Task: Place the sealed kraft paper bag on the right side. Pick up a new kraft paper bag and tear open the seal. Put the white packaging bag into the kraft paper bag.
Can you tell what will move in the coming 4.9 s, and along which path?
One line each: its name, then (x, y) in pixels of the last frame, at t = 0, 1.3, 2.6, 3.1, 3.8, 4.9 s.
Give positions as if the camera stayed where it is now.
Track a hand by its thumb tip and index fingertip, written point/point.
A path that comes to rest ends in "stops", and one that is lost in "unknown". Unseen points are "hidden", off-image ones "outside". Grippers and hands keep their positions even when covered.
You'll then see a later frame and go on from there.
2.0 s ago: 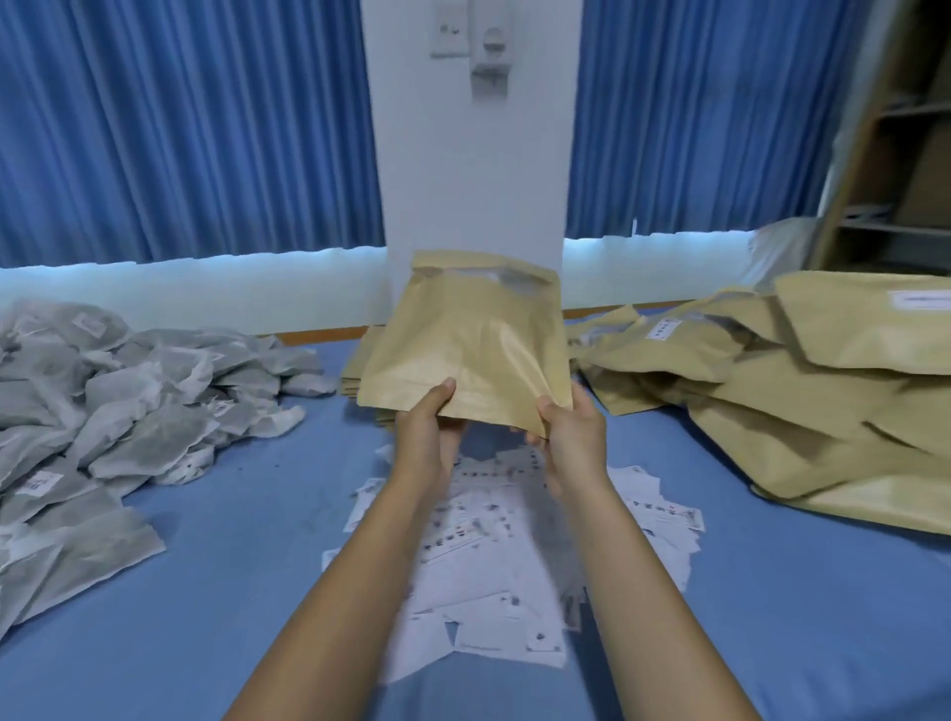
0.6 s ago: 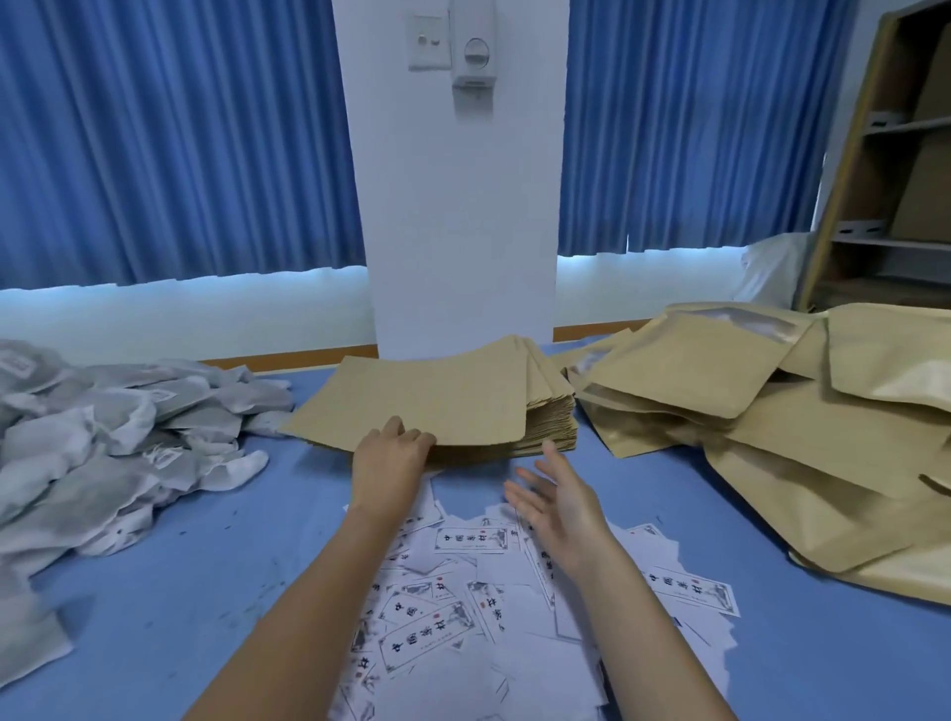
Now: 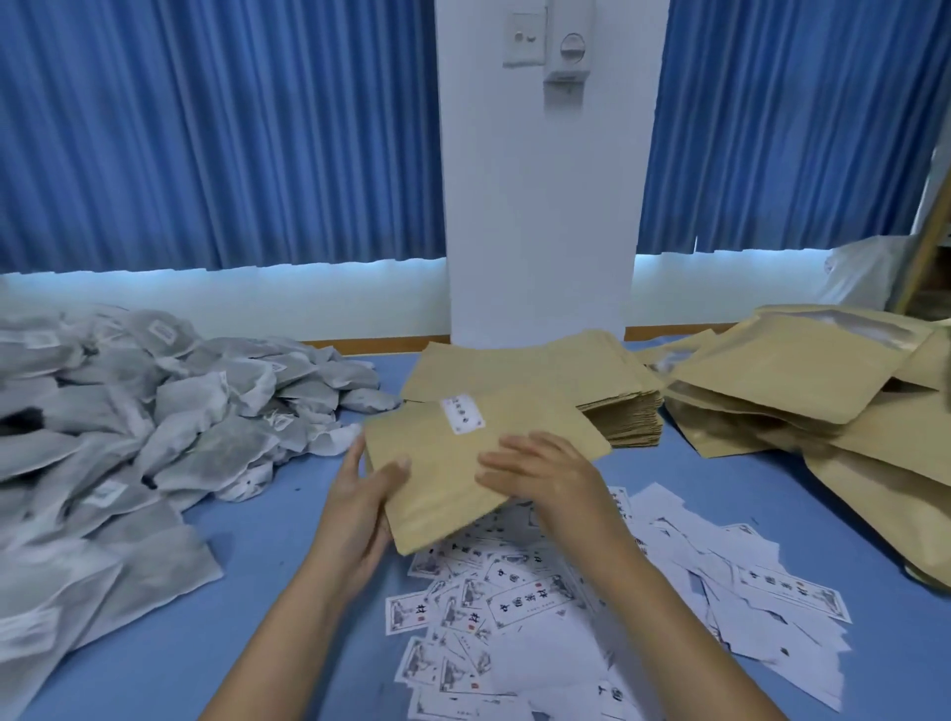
kraft paper bag with white label: (475, 453) (469, 462) (478, 410) (496, 447) (435, 441) (405, 460)
left hand: (404, 451)/(393, 424) (498, 553)/(494, 503) (478, 424)/(485, 414) (397, 439)/(434, 478) (488, 496)/(487, 481) (386, 473)/(416, 443)
right hand: (523, 481)/(480, 474) (501, 510)/(490, 497) (479, 423)/(474, 394) (505, 451)/(484, 426) (480, 495)/(485, 485) (484, 524)/(450, 495)

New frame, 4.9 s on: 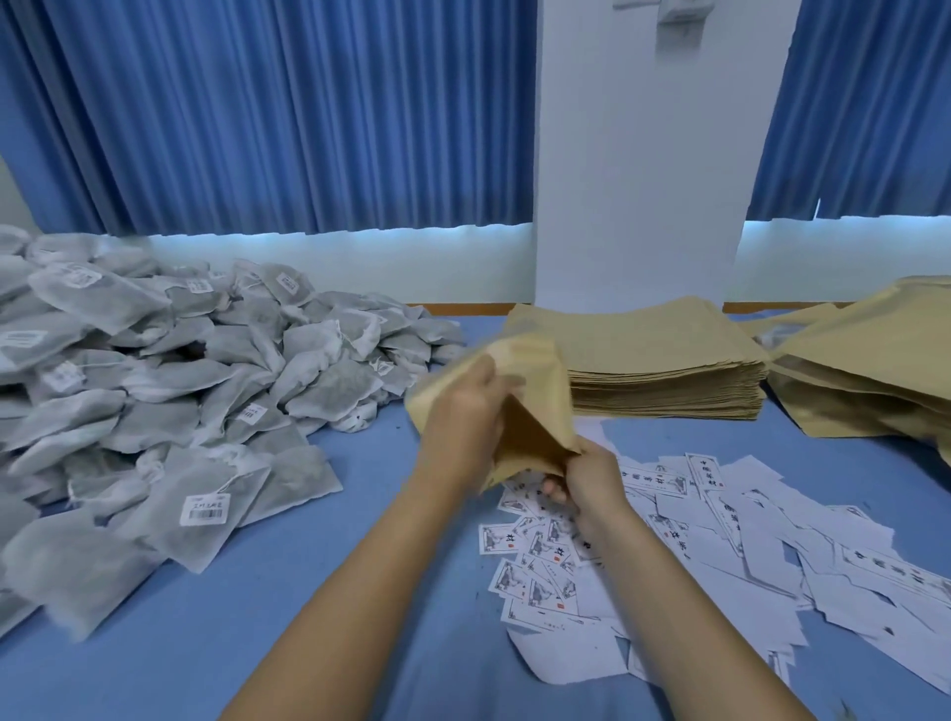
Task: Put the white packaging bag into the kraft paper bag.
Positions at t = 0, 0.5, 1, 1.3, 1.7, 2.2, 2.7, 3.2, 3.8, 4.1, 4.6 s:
kraft paper bag with white label: (508, 401) (492, 395) (498, 395) (484, 379) (459, 387) (461, 404) (467, 399) (468, 397) (465, 383) (460, 386) (492, 391)
white sachet: (202, 502) (194, 518) (331, 471) (458, 447) (446, 440) (435, 434) (443, 431) (442, 422) hidden hidden hidden
white sachet: (293, 473) (293, 473) (293, 473) (293, 473) (293, 473) (293, 473) (260, 451) (347, 455) (495, 452) (480, 440) (460, 424)
white sachet: hidden hidden (144, 518) (144, 518) (144, 518) (144, 518) (188, 494) (236, 494) stops
left hand: (486, 414)/(514, 390) (313, 466)/(256, 459) (399, 475)/(361, 434) (485, 454)/(492, 410) (451, 402)/(464, 401) (304, 412)/(293, 420) (329, 459)/(307, 436) (398, 475)/(385, 451) (455, 456)/(495, 439) (457, 433)/(455, 422) (413, 378)/(428, 379)
right hand: (571, 473)/(539, 443) (538, 453)/(522, 428) (535, 449)/(520, 435) (531, 421)/(515, 451) (492, 477)/(471, 417) (501, 461)/(477, 468) (503, 457)/(482, 461) (500, 454)/(476, 460) (484, 456)/(478, 449) (493, 462)/(475, 469) (489, 466)/(470, 459)

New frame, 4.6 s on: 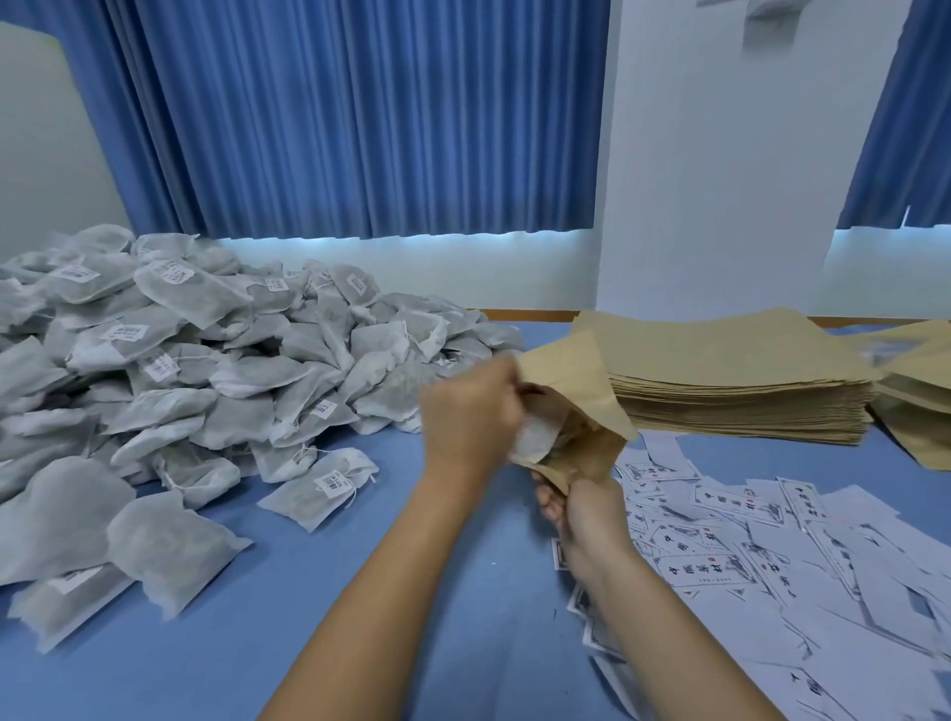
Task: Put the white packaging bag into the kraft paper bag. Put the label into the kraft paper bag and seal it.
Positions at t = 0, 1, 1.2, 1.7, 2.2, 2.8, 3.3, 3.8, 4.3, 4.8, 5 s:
kraft paper bag with white label: (572, 398) (505, 418) (527, 406) (598, 355) (573, 378) (586, 387) (563, 393) stops
left hand: (496, 381)/(510, 383) (524, 430)/(511, 418) (535, 435)/(527, 430) (571, 391)/(618, 435) (568, 432)/(558, 430) (558, 447)/(560, 447) (572, 448)/(567, 447) (592, 460)/(588, 463) (592, 460)/(586, 463) (595, 464)/(594, 473) (590, 463)/(587, 466)
right hand: (566, 476)/(548, 468) (544, 479)/(516, 475) (558, 464)/(544, 462) (617, 416)/(611, 407) (621, 434)/(616, 434) (623, 450)/(628, 446) (598, 457)/(609, 456) (606, 459)/(608, 459) (629, 460)/(634, 455) (607, 464)/(612, 466) (606, 458)/(608, 460)

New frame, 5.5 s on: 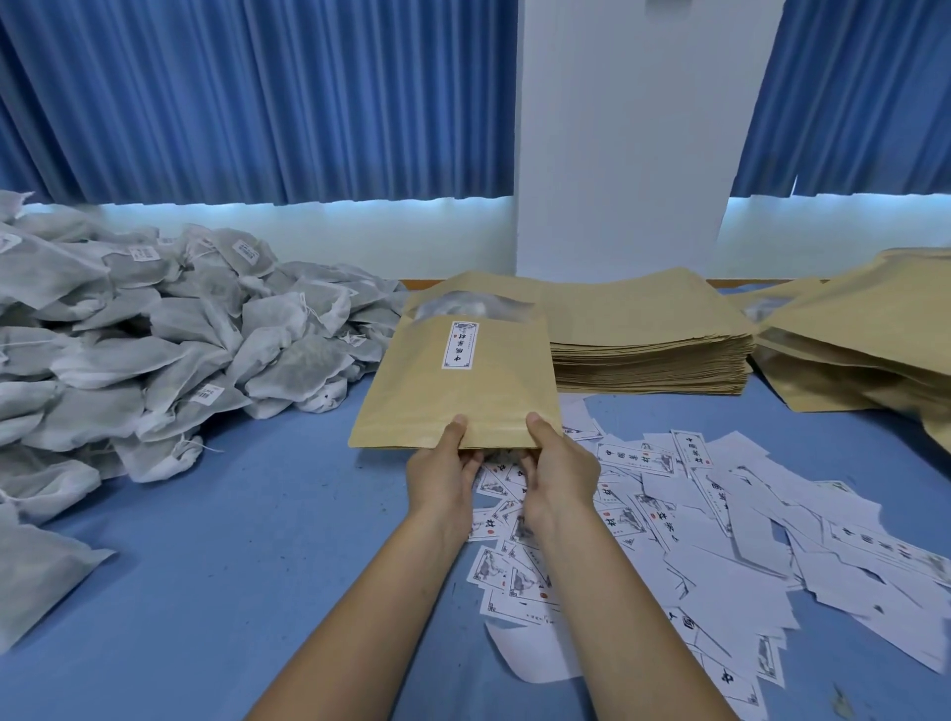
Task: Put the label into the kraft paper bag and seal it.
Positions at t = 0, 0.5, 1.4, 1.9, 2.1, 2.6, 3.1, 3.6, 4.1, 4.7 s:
kraft paper bag with white label: (464, 366) (444, 378) (447, 372) (462, 368) (473, 366) (491, 363) (528, 362) (511, 357) (648, 311) outside
left hand: (464, 420)/(464, 421) (503, 435)/(505, 432) (474, 423)/(472, 420) (446, 414)/(439, 415) (436, 414)/(426, 412) (418, 411)/(424, 421) (446, 409)/(465, 416) (433, 394)/(445, 393) (644, 369)/(637, 346) (946, 438)/outside
right hand: (523, 420)/(527, 423) (505, 423)/(508, 441) (503, 426)/(505, 433) (523, 424)/(526, 429) (536, 422)/(542, 426) (555, 418)/(561, 423) (493, 433)/(504, 432) (597, 433)/(589, 433) (843, 445)/(838, 396) (931, 421)/(921, 411)

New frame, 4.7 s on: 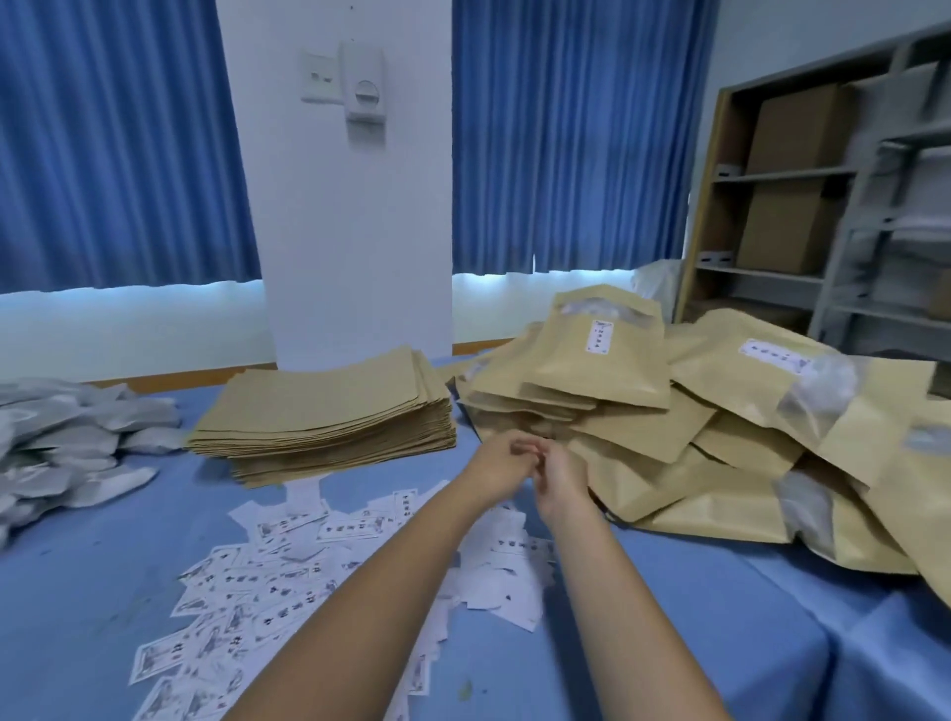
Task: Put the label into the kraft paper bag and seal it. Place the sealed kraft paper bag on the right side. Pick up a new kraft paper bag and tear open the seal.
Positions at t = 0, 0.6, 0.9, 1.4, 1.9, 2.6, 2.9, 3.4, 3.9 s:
plain kraft paper bag: (312, 395) (312, 395) (313, 399) (289, 451) (210, 466) (189, 476) (203, 464) (141, 469) (105, 463)
left hand: (526, 459)/(546, 446) (309, 442)/(312, 406) (291, 476)/(311, 457) (177, 483)/(209, 458) (275, 542)/(277, 517) (248, 527)/(247, 531) (231, 560)/(230, 544) (140, 531)/(183, 468) (70, 503)/(135, 450)
right hand: (529, 447)/(516, 442) (364, 488)/(353, 487) (367, 485)/(355, 487) (374, 467)/(366, 462) (297, 518)/(293, 512) (266, 538)/(254, 526) (284, 536)/(263, 534) (260, 515)/(253, 499) (162, 465)/(146, 480)

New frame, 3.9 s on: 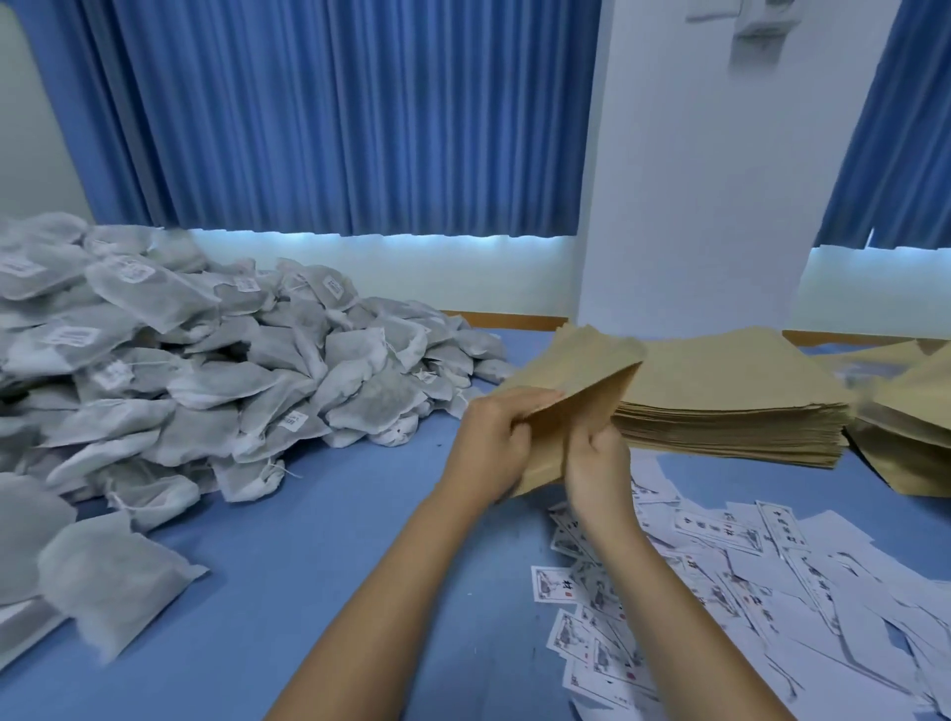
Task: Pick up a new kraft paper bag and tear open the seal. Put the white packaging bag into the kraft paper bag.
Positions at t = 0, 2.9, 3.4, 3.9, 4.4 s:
plain kraft paper bag: (568, 398) (543, 383) (548, 385) (567, 399) (557, 401)
left hand: (506, 422)/(557, 388) (505, 386)/(514, 392) (564, 426)/(526, 401) (556, 455)/(547, 457) (532, 413)/(544, 406)
right hand: (573, 407)/(554, 417) (541, 469)/(581, 387) (560, 457)/(561, 402) (570, 461)/(557, 438) (564, 469)/(548, 433)

